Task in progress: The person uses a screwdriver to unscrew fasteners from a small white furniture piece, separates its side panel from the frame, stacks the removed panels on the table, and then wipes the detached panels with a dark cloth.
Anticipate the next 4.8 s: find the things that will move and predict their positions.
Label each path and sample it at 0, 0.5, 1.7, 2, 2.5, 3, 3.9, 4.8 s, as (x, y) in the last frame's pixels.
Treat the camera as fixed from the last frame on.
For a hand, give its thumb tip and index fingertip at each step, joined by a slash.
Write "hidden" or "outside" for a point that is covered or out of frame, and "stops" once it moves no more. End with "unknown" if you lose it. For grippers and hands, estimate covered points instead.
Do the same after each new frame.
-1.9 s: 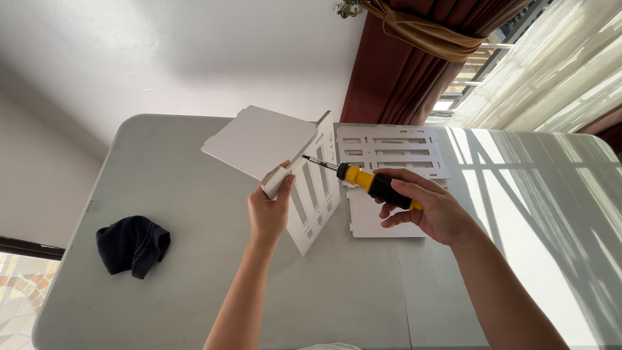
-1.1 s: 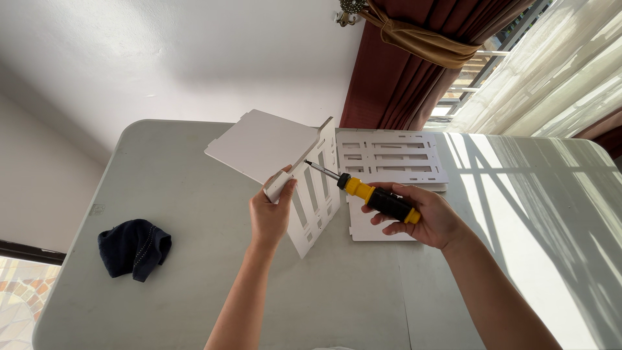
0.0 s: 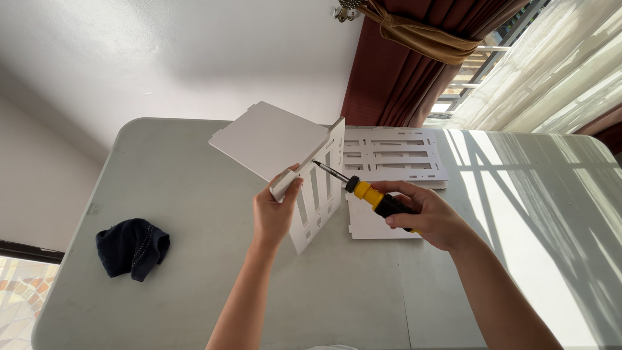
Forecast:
small metal screw: (313, 160) (313, 164) (323, 168) (320, 169) (314, 164) stops
left hand: (299, 181)/(297, 169) (301, 182)/(298, 171) (310, 188)/(295, 169) (307, 186)/(293, 169) (301, 181)/(290, 167) stops
right hand: (389, 223)/(375, 190) (385, 228)/(373, 195) (399, 234)/(383, 201) (405, 220)/(383, 196) (396, 218)/(378, 187) (395, 194)/(376, 185) (407, 190)/(384, 187) (395, 197)/(382, 191)

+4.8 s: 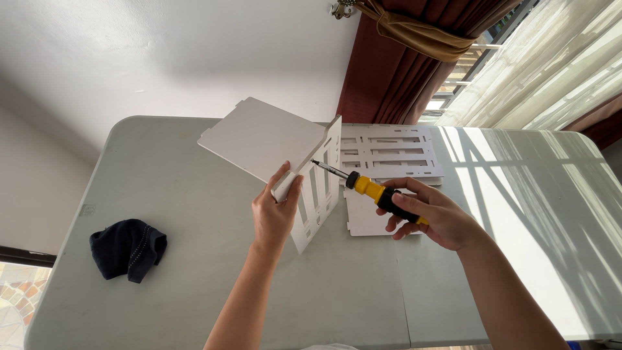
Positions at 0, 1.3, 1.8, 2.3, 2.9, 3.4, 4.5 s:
right hand: (395, 193)/(382, 187) (394, 207)/(384, 188) (402, 193)/(383, 183) (386, 199)/(376, 202) (403, 192)/(386, 191) stops

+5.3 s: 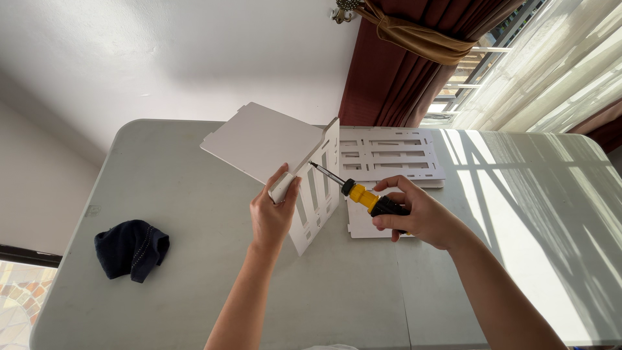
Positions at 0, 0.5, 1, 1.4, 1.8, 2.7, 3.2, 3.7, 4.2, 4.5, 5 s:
yellow and black screwdriver: (363, 196) (369, 189) (369, 187) (368, 187) (370, 183) (370, 181) (367, 186) (364, 188) (369, 182) (362, 199) (371, 182)
right hand: (375, 221)/(375, 194) (392, 204)/(381, 183) (399, 187)/(377, 182) (388, 211)/(382, 183) (405, 186)/(381, 180) (397, 191)/(385, 174) (400, 170)/(371, 183) (378, 210)/(372, 191) (404, 176)/(376, 175) (383, 226)/(369, 199) (411, 167)/(378, 174)

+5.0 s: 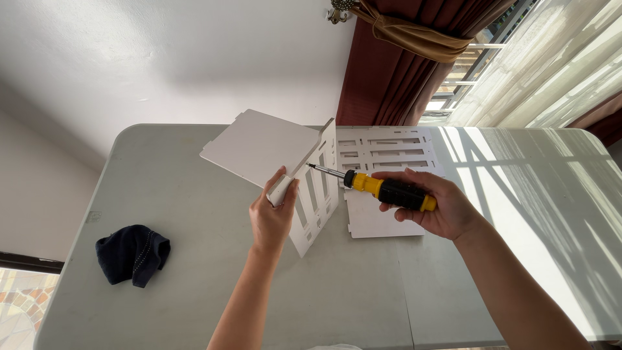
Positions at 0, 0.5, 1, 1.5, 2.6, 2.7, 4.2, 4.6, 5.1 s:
yellow and black screwdriver: (369, 185) (361, 193) (362, 191) (365, 189) (366, 190) (364, 194) (373, 189) (365, 203) (371, 193)
right hand: (409, 168)/(376, 177) (382, 207)/(370, 198) (388, 216)/(374, 183) (393, 195)/(378, 189) (399, 206)/(374, 185) (393, 221)/(372, 188) (411, 192)/(381, 183) (382, 231)/(367, 209) (397, 214)/(380, 186)

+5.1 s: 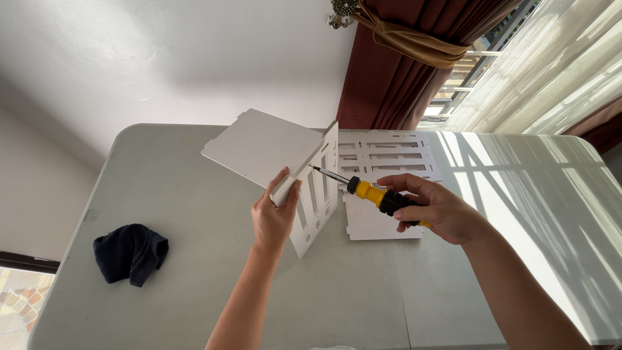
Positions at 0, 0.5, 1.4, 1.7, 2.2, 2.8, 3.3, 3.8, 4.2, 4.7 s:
yellow and black screwdriver: (370, 192) (367, 191) (369, 190) (369, 191) (369, 189) (370, 194) (369, 200) (424, 188) (376, 222) (337, 224)
right hand: (396, 213)/(380, 186) (381, 218)/(373, 191) (402, 188)/(376, 185) (396, 217)/(380, 193) (416, 191)/(387, 183) (410, 188)/(385, 186) (382, 236)/(377, 199) (444, 215)/(426, 192) (367, 248)/(379, 222) (330, 247)/(345, 223)

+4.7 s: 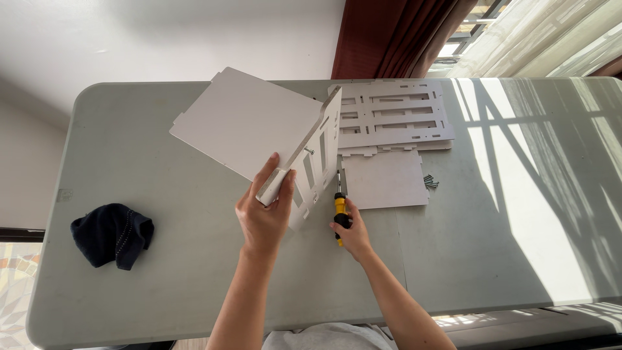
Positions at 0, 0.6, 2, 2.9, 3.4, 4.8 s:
yellow and black screwdriver: (340, 207) (325, 215) stops
white L-shaped panel assembly: (277, 138) (268, 147) (259, 147) (268, 143) stops
left hand: (290, 171)/(276, 156) (291, 177)/(277, 160) (286, 178)/(271, 159) (295, 182)/(278, 164) stops
right hand: (331, 225)/(347, 198) (353, 184)/(357, 177) (302, 172)/(309, 148) (321, 150)/(312, 167) (308, 169)/(317, 163) (322, 153)/(312, 174)

